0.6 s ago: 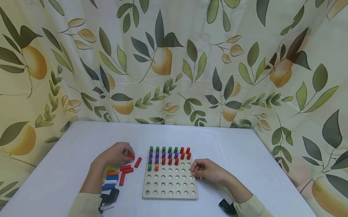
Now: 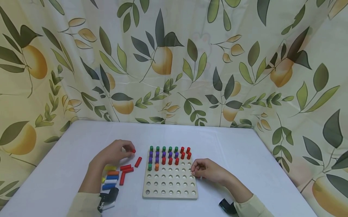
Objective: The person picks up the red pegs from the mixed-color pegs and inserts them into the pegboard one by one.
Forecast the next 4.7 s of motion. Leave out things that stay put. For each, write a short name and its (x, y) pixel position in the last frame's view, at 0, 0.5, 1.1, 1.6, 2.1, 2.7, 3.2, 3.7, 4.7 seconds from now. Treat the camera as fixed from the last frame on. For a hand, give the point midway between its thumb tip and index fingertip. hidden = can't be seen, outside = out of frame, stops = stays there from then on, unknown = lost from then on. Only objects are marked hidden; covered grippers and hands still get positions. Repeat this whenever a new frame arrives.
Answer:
red peg: (133, 151) (133, 151) (133, 152) (135, 150) (140, 149) (145, 147) (152, 146) (160, 148) (170, 152)
left hand: (141, 154) (141, 154) (141, 155) (143, 153) (147, 151) (153, 150) (160, 150) (167, 150) (178, 154)

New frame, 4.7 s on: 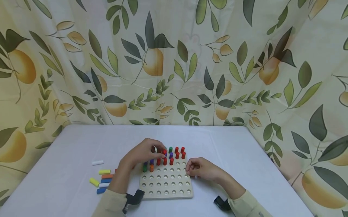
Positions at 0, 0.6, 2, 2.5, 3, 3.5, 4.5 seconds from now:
red peg: (164, 153) (171, 155) (181, 157) (180, 157) (179, 157) (178, 157) (178, 160)
left hand: (172, 154) (178, 156) (187, 158) (187, 159) (186, 158) (186, 158) (185, 162)

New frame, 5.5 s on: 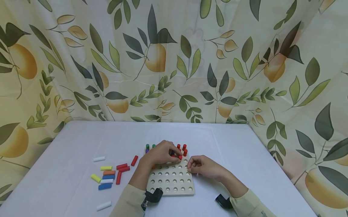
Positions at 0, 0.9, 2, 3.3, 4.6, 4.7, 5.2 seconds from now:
left hand: (187, 158) (187, 159) (186, 158) (178, 156) (162, 153) (161, 152) (153, 152)

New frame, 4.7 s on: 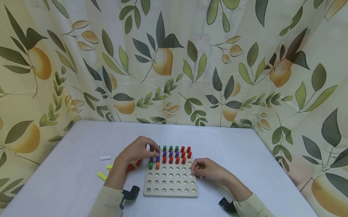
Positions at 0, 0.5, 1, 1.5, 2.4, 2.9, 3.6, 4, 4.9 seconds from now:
red peg: (139, 162) (139, 162) (139, 162) (139, 162) (139, 161) (137, 158) (136, 158) (137, 157) (138, 154)
left hand: (165, 153) (157, 153) (149, 154) (146, 155) (146, 160) (144, 160) (145, 161) (144, 160) (145, 157)

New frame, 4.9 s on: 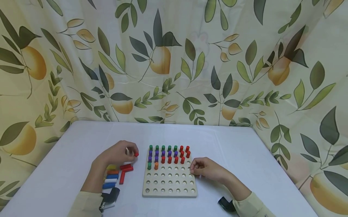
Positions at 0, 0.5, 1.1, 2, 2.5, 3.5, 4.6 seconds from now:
red peg: (136, 154) (135, 154) (135, 154) (139, 151) (142, 149) (156, 147) (169, 148)
left hand: (143, 157) (143, 157) (143, 157) (146, 153) (150, 152) (164, 149) (177, 150)

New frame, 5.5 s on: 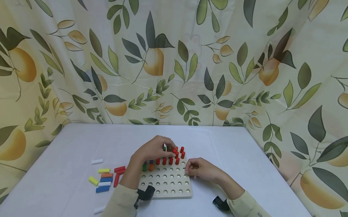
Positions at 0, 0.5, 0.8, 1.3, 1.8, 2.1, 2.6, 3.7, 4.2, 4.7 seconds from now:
red peg: (175, 151) (180, 152) (182, 153) (185, 154) (185, 155) (185, 156) (185, 157) stops
left hand: (182, 153) (187, 154) (189, 155) (192, 157) (192, 158) stops

